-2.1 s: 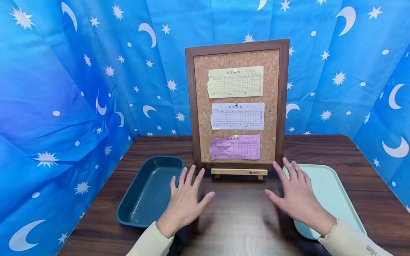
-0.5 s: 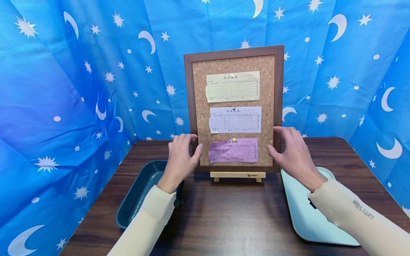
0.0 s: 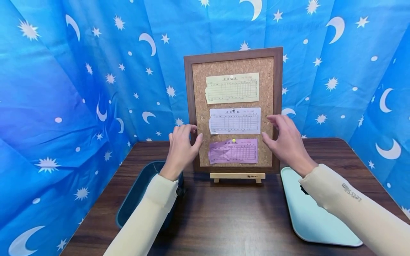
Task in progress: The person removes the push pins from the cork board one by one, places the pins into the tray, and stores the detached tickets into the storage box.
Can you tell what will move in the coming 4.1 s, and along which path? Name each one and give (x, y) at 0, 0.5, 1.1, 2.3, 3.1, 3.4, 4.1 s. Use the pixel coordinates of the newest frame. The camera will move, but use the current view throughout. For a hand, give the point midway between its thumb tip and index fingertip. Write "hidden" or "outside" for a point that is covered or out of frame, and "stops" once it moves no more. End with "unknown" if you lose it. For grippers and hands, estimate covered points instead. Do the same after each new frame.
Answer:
left hand: (191, 132) (193, 121) (194, 108) (200, 104) (202, 101) (202, 98) (199, 95)
right hand: (255, 127) (249, 112) (240, 99) (225, 81) (222, 80) stops

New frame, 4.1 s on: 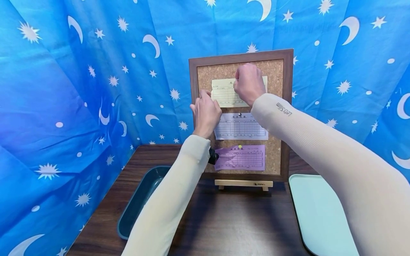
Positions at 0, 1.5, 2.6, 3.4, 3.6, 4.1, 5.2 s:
white push pin: hidden hidden hidden (239, 84) (239, 84) (239, 85) (252, 85)
right hand: (228, 83) (229, 82) (229, 83) (231, 85) (232, 86) (233, 87) (244, 85)

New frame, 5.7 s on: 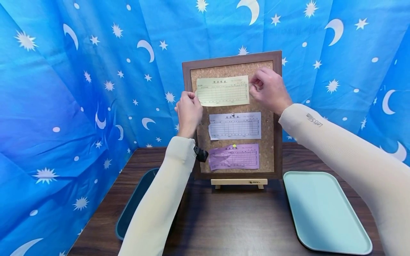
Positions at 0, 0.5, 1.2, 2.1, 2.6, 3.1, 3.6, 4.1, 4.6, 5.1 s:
pale yellow ticket: (223, 91) (217, 92) (208, 92) (194, 97) (187, 102) (174, 108) (167, 117) (158, 126) (152, 137) (152, 152)
white push pin: (250, 85) (262, 87) (272, 88) (283, 97) (287, 101) (293, 106) (295, 113) (301, 123) (302, 134) (304, 143)
left hand: (188, 96) (182, 97) (173, 98) (159, 104) (152, 109) (140, 115) (132, 124) (122, 133) (117, 144) (117, 156)
right hand: (244, 86) (254, 88) (262, 90) (274, 98) (278, 102) (283, 107) (285, 114) (291, 125) (292, 135) (293, 145)

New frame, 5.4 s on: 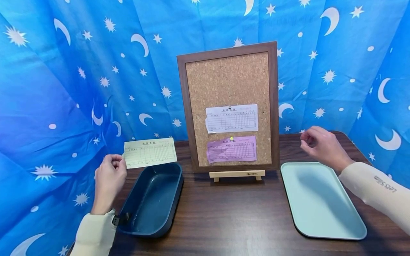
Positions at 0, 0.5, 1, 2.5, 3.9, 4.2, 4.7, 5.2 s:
pale yellow ticket: (151, 153) (152, 164) (153, 172) (162, 192) (167, 188) (166, 191) (165, 195) (165, 195)
white push pin: (302, 140) (305, 149) (304, 162) (301, 182) (299, 194) (300, 196) stops
left hand: (115, 158) (120, 166) (122, 173) (140, 202) (148, 215) (148, 215) (154, 194) (166, 184)
right hand: (291, 142) (295, 150) (293, 164) (291, 182) (291, 195) (291, 194) (287, 184) (281, 177)

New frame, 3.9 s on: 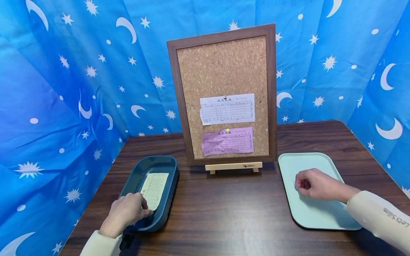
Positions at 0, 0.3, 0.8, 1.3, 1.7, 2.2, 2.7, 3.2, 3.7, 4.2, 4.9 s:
pale yellow ticket: (153, 191) (151, 195) (140, 197) stops
left hand: (142, 211) (142, 211) (148, 190) (159, 180) (162, 169) (169, 154) (176, 143) (180, 135) (184, 132) (186, 127) (189, 124)
right hand: (288, 187) (288, 187) (285, 177) (278, 170) (275, 160) (268, 150) (266, 143) (262, 141) (259, 140) (249, 131) (233, 116)

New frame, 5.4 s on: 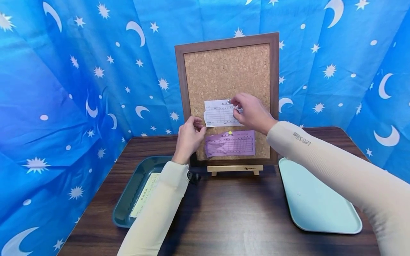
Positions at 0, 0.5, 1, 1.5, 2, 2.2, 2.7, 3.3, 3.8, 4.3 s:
left hand: (195, 124) (196, 123) (196, 121) (197, 119) (198, 115) stops

